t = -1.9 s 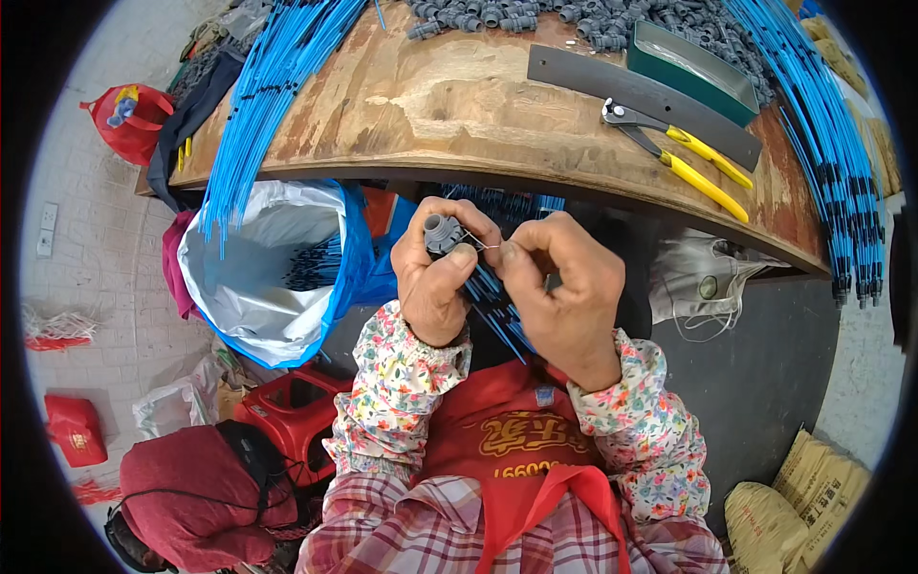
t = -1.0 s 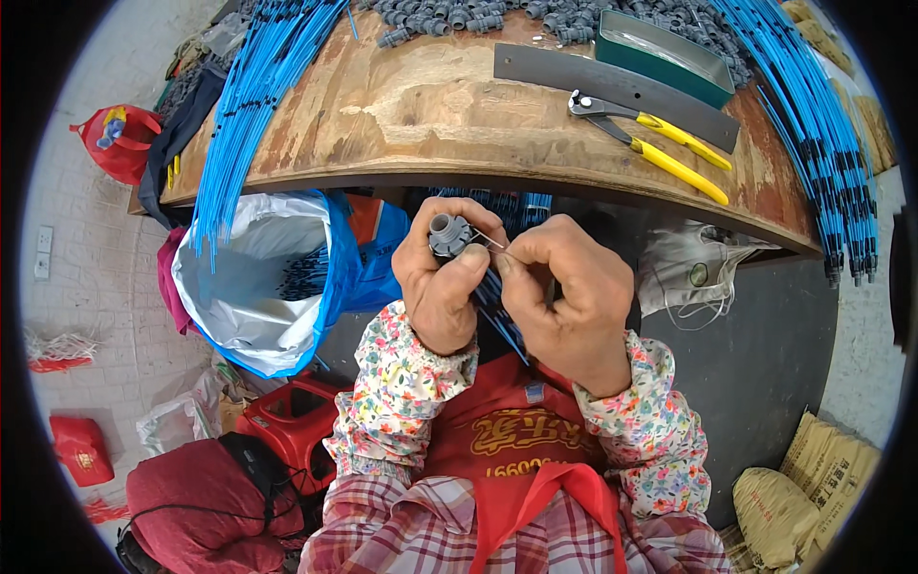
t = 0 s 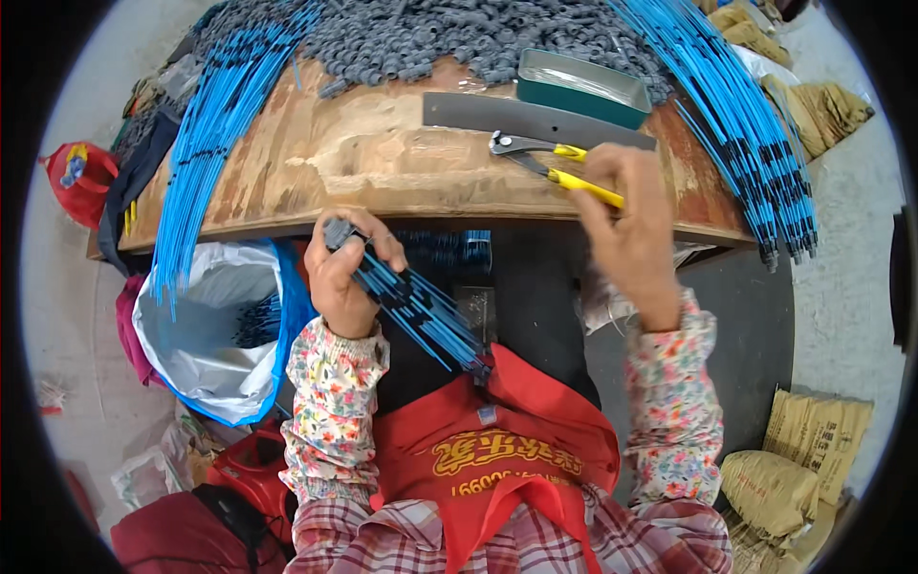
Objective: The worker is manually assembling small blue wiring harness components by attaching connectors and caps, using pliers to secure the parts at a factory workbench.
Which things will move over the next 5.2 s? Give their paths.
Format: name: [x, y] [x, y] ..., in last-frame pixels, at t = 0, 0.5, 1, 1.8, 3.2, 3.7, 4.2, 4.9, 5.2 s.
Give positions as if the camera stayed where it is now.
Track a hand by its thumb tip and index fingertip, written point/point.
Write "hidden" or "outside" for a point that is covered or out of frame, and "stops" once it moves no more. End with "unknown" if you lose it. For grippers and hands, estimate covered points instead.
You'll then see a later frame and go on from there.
bundle of blue ribs with gray hub: [406, 298] [432, 322] [425, 323] [414, 323] [421, 341] [446, 369] [473, 362] [471, 350] [473, 341]
yellow-handled pliers: [555, 162] [573, 179] [559, 200] [530, 243] [490, 299] [531, 383] [547, 376] [539, 396] [553, 354]
left hand: [357, 244]/[375, 225] [385, 258]/[401, 246] [383, 244]/[408, 233] [362, 270]/[377, 250] [392, 299]/[404, 269] [455, 369]/[465, 334] [485, 353]/[489, 320] [483, 366]/[494, 336] [490, 348]/[494, 318]
right hand: [584, 187]/[598, 170] [598, 208]/[608, 180] [627, 148]/[624, 152] [516, 294]/[518, 287] [516, 310]/[513, 279] [547, 436]/[562, 415] [554, 424]/[547, 374] [553, 451]/[538, 407] [559, 416]/[554, 364]

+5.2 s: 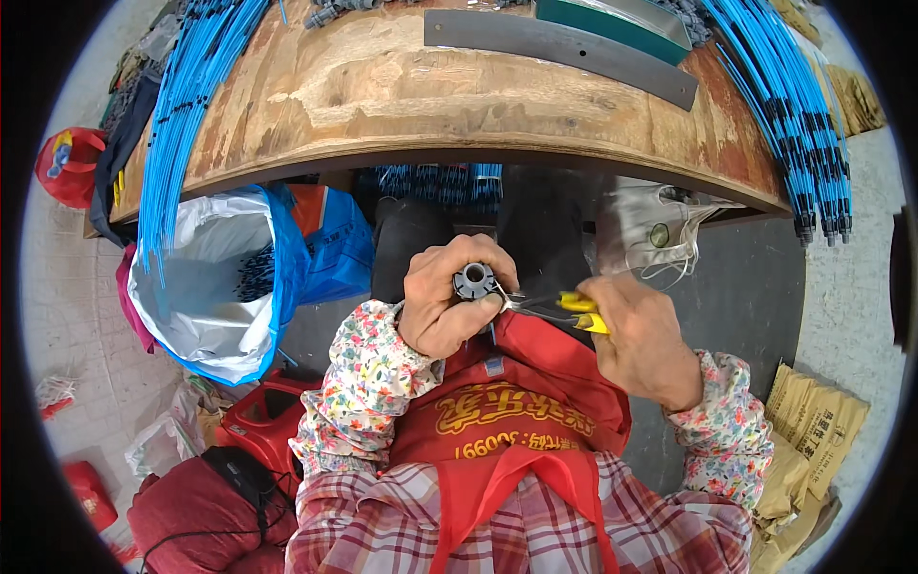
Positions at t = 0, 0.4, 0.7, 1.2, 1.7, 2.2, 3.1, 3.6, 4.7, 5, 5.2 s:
bundle of blue ribs with gray hub: [479, 293] [489, 310] [465, 290] [486, 298] [455, 296] [481, 321] [463, 308] [463, 347] [468, 323] [460, 344] [460, 304]
yellow-handled pliers: [571, 310] [564, 368] [562, 311] [561, 355] [568, 365] [561, 382] [545, 369] [538, 413] [556, 374] [560, 344] [553, 390]
left hand: [499, 302]/[504, 265] [500, 339]/[517, 296] [480, 307]/[490, 266] [500, 321]/[510, 287] [481, 305]/[477, 284] [497, 338]/[499, 320] [479, 324]/[479, 303] [483, 389]/[490, 351] [496, 373]/[503, 323] [501, 381]/[494, 324] [486, 412]/[490, 353]
right hand: [573, 380]/[570, 319] [586, 443]/[549, 410] [590, 350]/[604, 299] [572, 382]/[579, 390] [595, 390]/[568, 398] [605, 394]/[569, 410] [547, 393]/[552, 397] [596, 474]/[547, 449] [571, 427]/[554, 381] [598, 341]/[591, 304] [567, 406]/[563, 372]

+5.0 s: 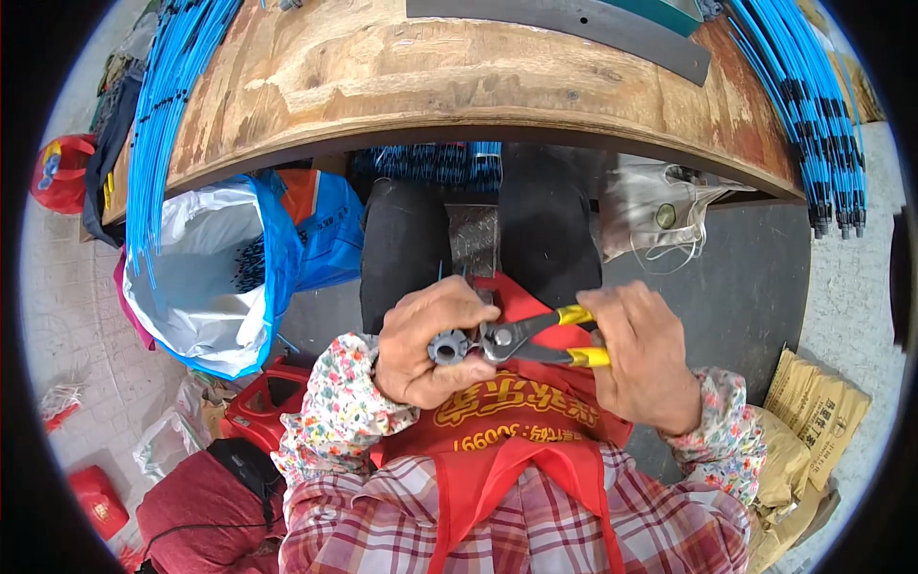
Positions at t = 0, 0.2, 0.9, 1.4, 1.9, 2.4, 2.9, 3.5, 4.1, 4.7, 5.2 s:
bundle of blue ribs with gray hub: [453, 342] [453, 298] [426, 331] [428, 337] [433, 338] [437, 306] [446, 327] [438, 307] [440, 299] [460, 290] [433, 295]
yellow-handled pliers: [562, 337] [554, 384] [541, 332] [528, 373] [535, 378] [545, 310] [538, 381] [542, 351] [537, 348] [558, 330] [540, 322]
left hand: [497, 381]/[490, 319] [482, 413]/[486, 351] [474, 373]/[470, 309] [446, 403]/[480, 325] [457, 394]/[481, 327] [478, 342]/[475, 285] [471, 375]/[488, 318] [460, 356]/[479, 303] [469, 350]/[480, 300] [469, 304]/[492, 267] [385, 270]/[464, 256]
right hand: [602, 333]/[595, 295] [569, 401]/[565, 365] [557, 350]/[564, 301] [547, 448]/[547, 406] [558, 448]/[545, 403] [557, 335]/[569, 280] [574, 449]/[537, 426] [563, 399]/[558, 366] [541, 388]/[551, 371] [565, 377]/[593, 353] [547, 370]/[567, 359]

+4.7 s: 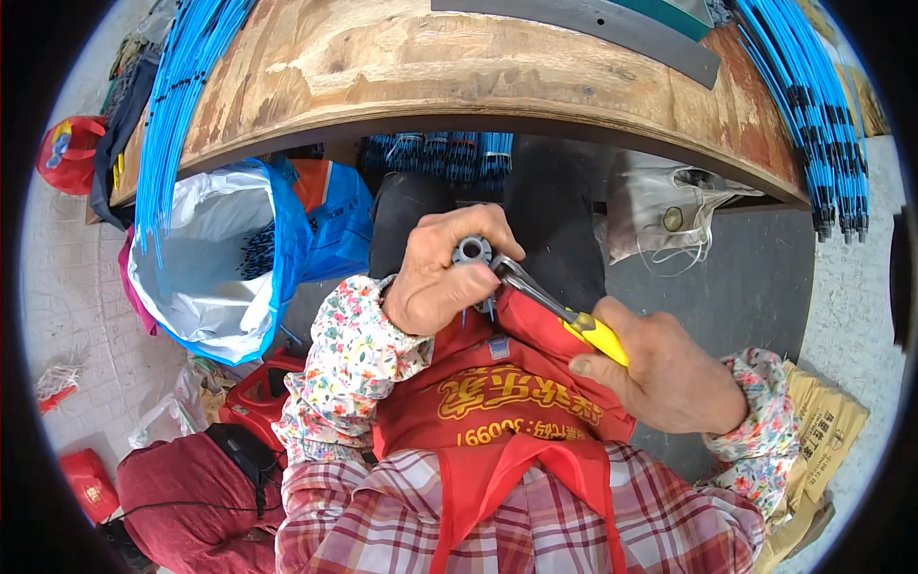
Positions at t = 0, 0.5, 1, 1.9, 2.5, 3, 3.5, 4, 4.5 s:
bundle of blue ribs with gray hub: [478, 273] [450, 276] [465, 273] [456, 273] [457, 277] [480, 285] [450, 273] [442, 275] [449, 265]
yellow-handled pliers: [569, 319] [554, 309] [544, 306] [545, 301] [560, 308] [566, 316] [523, 307] [494, 314] [499, 285]
left hand: [488, 282]/[507, 254] [408, 245]/[481, 242] [437, 245]/[475, 226] [404, 241]/[483, 234] [409, 249]/[481, 242] [458, 261]/[503, 255] [376, 229]/[465, 227] [357, 229]/[447, 231] [370, 181]/[444, 199]
right hand: [575, 365]/[603, 343] [560, 355]/[579, 347] [545, 349]/[573, 331] [548, 348]/[573, 327] [565, 357]/[580, 337] [567, 364]/[592, 336] [523, 355]/[538, 319] [491, 363]/[511, 333] [499, 335]/[522, 304]

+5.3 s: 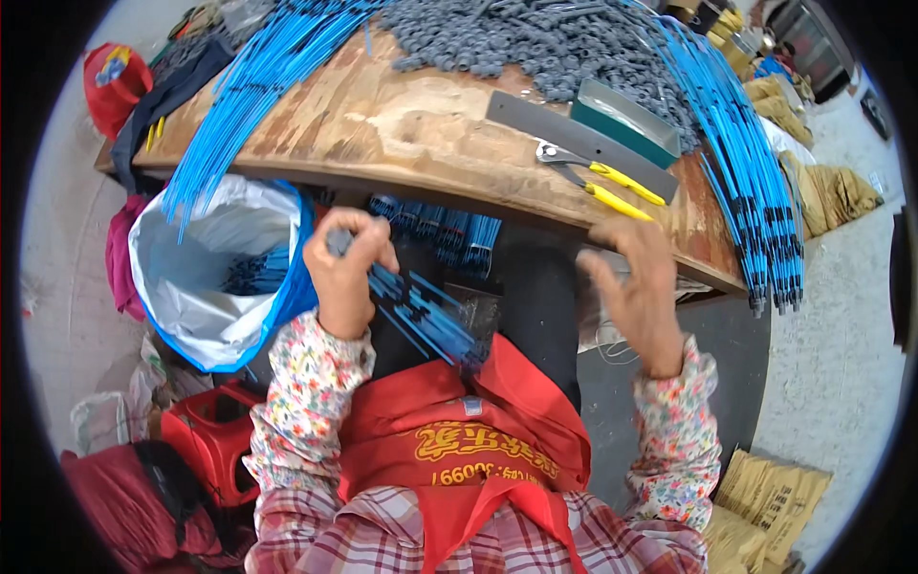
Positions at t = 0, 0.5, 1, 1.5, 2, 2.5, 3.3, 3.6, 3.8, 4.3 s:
bundle of blue ribs with gray hub: [412, 306] [334, 229] [580, 347] [639, 323] [589, 312] [459, 305] [378, 314] [386, 317] [390, 316] [409, 297]
left hand: [382, 222]/[377, 230] [119, 126]/[136, 142] [377, 228]/[395, 249] [519, 394]/[493, 335] [544, 389]/[521, 340] [451, 316]/[463, 313] [418, 329]/[435, 335] [428, 320]/[439, 322] [440, 315]/[447, 320] [442, 319]/[458, 322]
right hand: [588, 260]/[601, 237] [426, 419]/[425, 387] [586, 407]/[656, 309] [566, 335]/[592, 334] [512, 336]/[553, 312] [567, 349]/[556, 284] [446, 376]/[453, 338] [454, 355]/[462, 340] [457, 353]/[463, 342] [458, 356]/[465, 351]

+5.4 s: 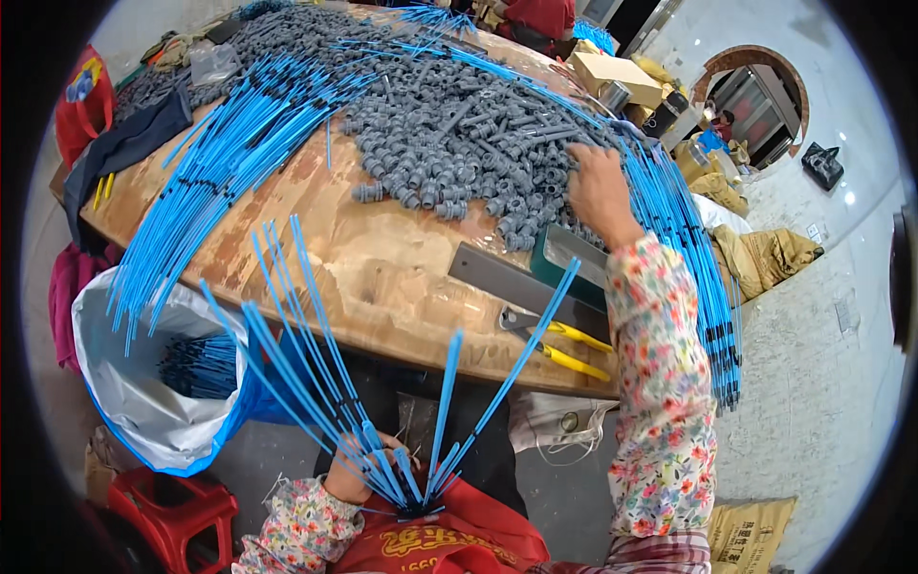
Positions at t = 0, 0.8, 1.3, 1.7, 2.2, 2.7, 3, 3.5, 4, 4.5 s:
bundle of blue ribs with gray hub: [376, 423] [367, 426] [331, 426] [340, 468] [340, 478] [339, 475] [326, 480] [305, 494] [312, 505] [315, 478]
gray slotted plastic runner tube: hidden hidden [445, 423] [409, 481] [403, 494] [401, 492] [392, 490] [376, 489] [384, 497] [388, 489]
left hand: [388, 453]/[399, 453] [378, 450]/[388, 451] [359, 456]/[382, 463] [378, 479]/[392, 483] [393, 493]/[408, 476] [388, 490]/[403, 479] [384, 494]/[396, 481] [365, 490]/[376, 475] [373, 500]/[387, 485] [372, 496]/[393, 476]
right hand: [571, 171]/[566, 154] [591, 162]/[595, 159] [472, 444]/[473, 434] [426, 499]/[429, 487] [427, 503]/[420, 494] [424, 503]/[416, 494] [420, 503]/[418, 498] [386, 515]/[394, 511] [389, 514]/[405, 512] [399, 507]/[413, 502]

